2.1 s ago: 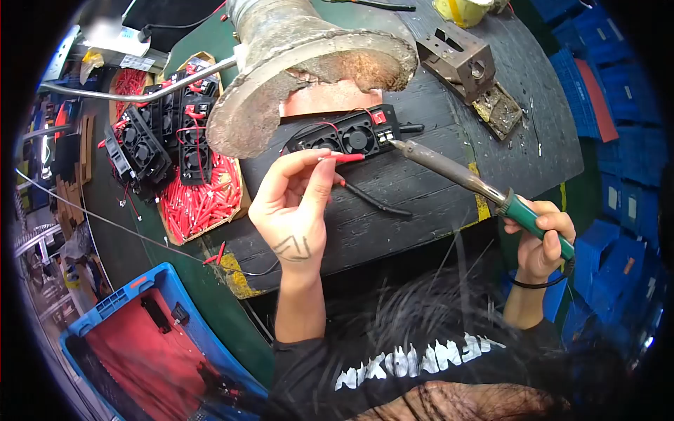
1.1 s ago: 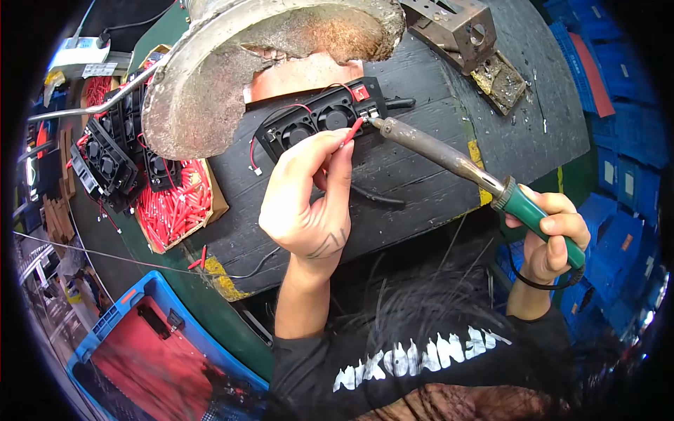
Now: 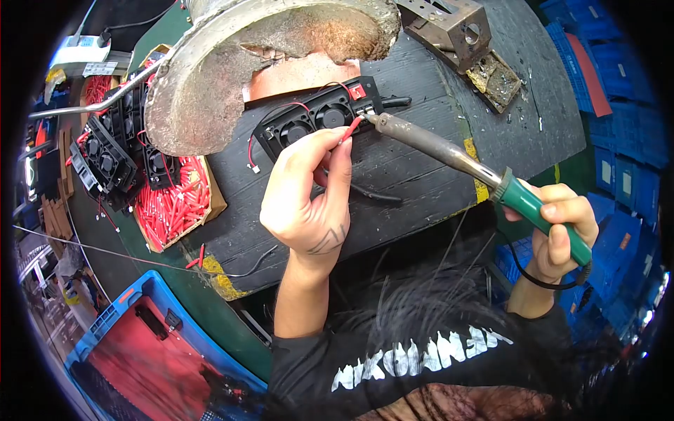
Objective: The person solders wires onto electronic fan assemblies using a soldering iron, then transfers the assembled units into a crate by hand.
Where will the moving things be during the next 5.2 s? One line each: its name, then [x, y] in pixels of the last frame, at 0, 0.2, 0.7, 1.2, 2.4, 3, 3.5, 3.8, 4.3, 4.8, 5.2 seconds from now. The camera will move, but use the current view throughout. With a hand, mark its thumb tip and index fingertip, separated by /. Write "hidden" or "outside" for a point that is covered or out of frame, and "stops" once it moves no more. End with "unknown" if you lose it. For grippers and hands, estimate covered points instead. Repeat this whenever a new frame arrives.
soldering iron with green handle: [484, 176] [484, 177] [484, 178] [483, 173] [480, 174] [479, 177] [477, 181] [477, 184] [479, 186] [477, 188] [476, 191]
left hand: [341, 140]/[338, 129] [343, 141]/[338, 129] [345, 140]/[339, 129] [345, 140]/[339, 129] [345, 133]/[343, 117] [348, 132]/[347, 116] stops
right hand: [558, 235]/[544, 212] [557, 236]/[546, 211] [551, 233]/[544, 211] [553, 229]/[546, 207] [553, 216]/[539, 197] [551, 222]/[534, 204] [550, 229]/[533, 211] [549, 238]/[533, 216] [547, 243]/[534, 222] [543, 245]/[532, 226] [539, 253]/[529, 231]

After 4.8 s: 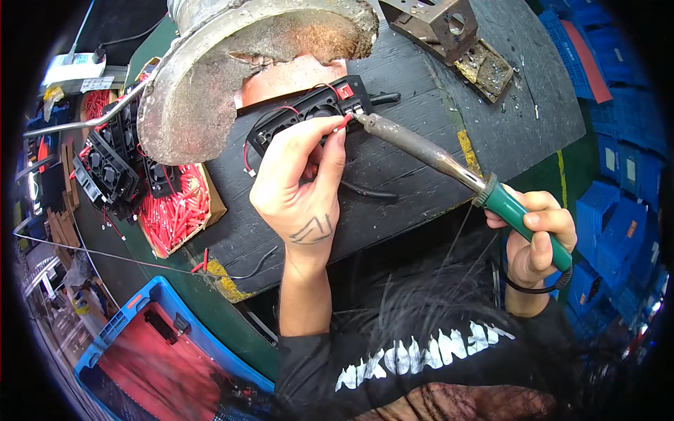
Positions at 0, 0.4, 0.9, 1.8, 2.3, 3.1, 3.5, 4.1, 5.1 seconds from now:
soldering iron with green handle: [470, 180] [468, 183] [455, 196] [479, 122] [478, 118] [485, 121] [488, 150] [470, 162] [471, 170]
short thick red wire: [342, 123] [344, 124] [347, 126] [343, 118] [341, 106] [344, 99] [335, 130] stops
left hand: [336, 132]/[332, 119] [337, 134]/[333, 120] [342, 136]/[337, 120] [333, 127]/[331, 114] [327, 91]/[325, 93] [343, 93]/[322, 75] [331, 139]/[320, 127] [324, 141]/[308, 131] [334, 137]/[318, 126]
right hand: [541, 237]/[529, 217] [536, 245]/[525, 222] [501, 269]/[500, 253] [555, 164]/[536, 149] [550, 154]/[531, 141] [548, 156]/[530, 143] [562, 188]/[541, 177] [553, 216]/[536, 198] [548, 229]/[534, 211]

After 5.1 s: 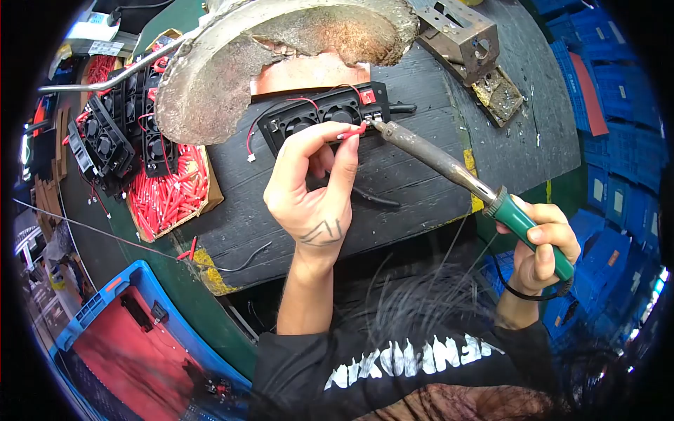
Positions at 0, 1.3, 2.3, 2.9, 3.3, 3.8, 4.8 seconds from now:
soldering iron with green handle: [478, 188] [480, 182] [477, 185] [478, 186] [476, 189] [475, 192] [476, 147]
short thick red wire: [353, 133] [358, 127] [357, 125] [357, 118] [360, 116] [358, 116] [357, 126]
left hand: [354, 139]/[341, 126] [357, 135]/[347, 122] [356, 131]/[347, 116] [353, 122]/[346, 109] [359, 120]/[347, 105] [356, 121]/[345, 105] [351, 130]/[345, 115]
right hand: [544, 248]/[531, 231] [553, 233]/[535, 218] [550, 237]/[532, 222] [548, 237]/[530, 221] [546, 243]/[528, 228] [542, 249]/[526, 232] [547, 178]/[529, 170]

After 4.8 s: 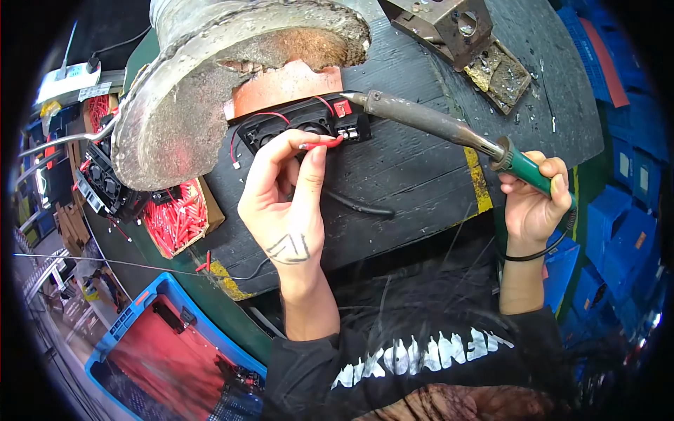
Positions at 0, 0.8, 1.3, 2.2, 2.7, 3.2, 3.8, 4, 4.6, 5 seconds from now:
soldering iron with green handle: [476, 142] [478, 137] [483, 135] [483, 136] [484, 136] [484, 135] [484, 135] [481, 133] stops
black dual-fan assembly: [303, 128] [303, 128] [303, 128] [303, 128] [303, 128] [303, 128] [303, 128] [302, 133] [300, 137] [304, 146]
short thick red wire: [323, 144] [326, 126] [324, 120] [335, 125] [341, 126] [343, 126] [338, 132] [337, 131] [327, 124] [332, 130]
left hand: [321, 148]/[311, 134] [317, 122]/[311, 117] [318, 112]/[297, 102] [338, 134]/[323, 118] [343, 135]/[336, 122] [342, 134]/[335, 120] [279, 167]/[270, 139] [272, 174]/[270, 134] [284, 178]/[272, 144] [270, 225]/[242, 197]

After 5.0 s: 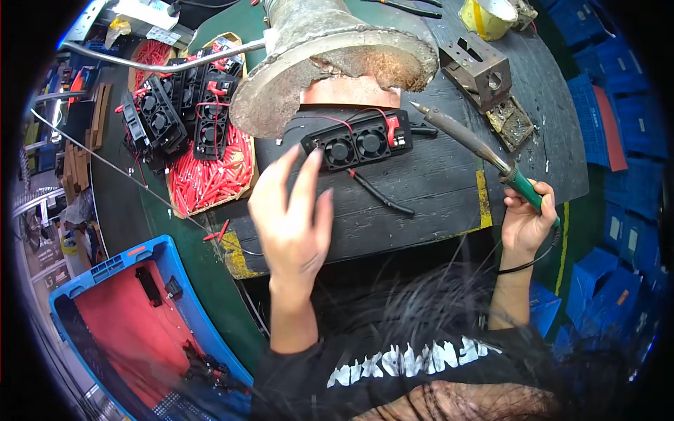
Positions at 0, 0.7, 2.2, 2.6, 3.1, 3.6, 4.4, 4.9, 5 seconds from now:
soldering iron with green handle: [493, 160] [506, 166] [496, 159] stops
long silver solder wire: [145, 188] [159, 150] [228, 115] [227, 117] [225, 120] [230, 125] [232, 129] stops
left hand: [320, 193]/[313, 158] [271, 238]/[270, 232] [348, 141]/[348, 127] [350, 139]/[350, 125] [352, 139]/[351, 127] [352, 145]/[351, 129] [357, 142]/[353, 126] stops
right hand: [550, 197]/[535, 184] [569, 192]/[553, 184] [561, 162]/[546, 164] [559, 160]/[545, 163] [559, 159]/[544, 161] stops

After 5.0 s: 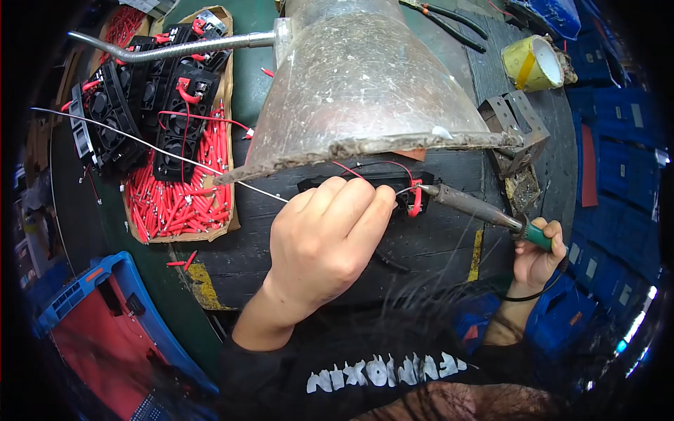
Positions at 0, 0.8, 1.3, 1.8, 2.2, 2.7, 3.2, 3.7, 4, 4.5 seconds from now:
soldering iron with green handle: [502, 219] [503, 219] [511, 225] [510, 223] [513, 226] [513, 215] [516, 204] stops
black dual-fan assembly: [365, 193] [365, 193] [365, 193] [358, 189] [361, 190] [375, 231] [204, 313] [116, 194] [152, 154] [157, 113]
short thick red wire: [417, 200] [417, 200] [417, 200] [415, 200] [404, 198] [390, 242] [160, 360] [90, 214] [121, 161] [127, 116]
long silver solder wire: [210, 169] [209, 168] [187, 183] [154, 193] stops
left hand: [378, 207]/[381, 193] [379, 205]/[381, 192] [335, 215]/[339, 205] [372, 240]/[390, 196] [370, 238]/[395, 190] [382, 289]/[399, 235] [221, 389]/[167, 313] [124, 228]/[93, 235] [157, 187]/[114, 191] [165, 141]/[114, 139]
right hand: [559, 236]/[545, 233] [559, 237]/[545, 234] [561, 250]/[548, 246] [553, 255]/[544, 247] [555, 260]/[544, 250] [553, 257]/[545, 246] [553, 251]/[546, 238] stops

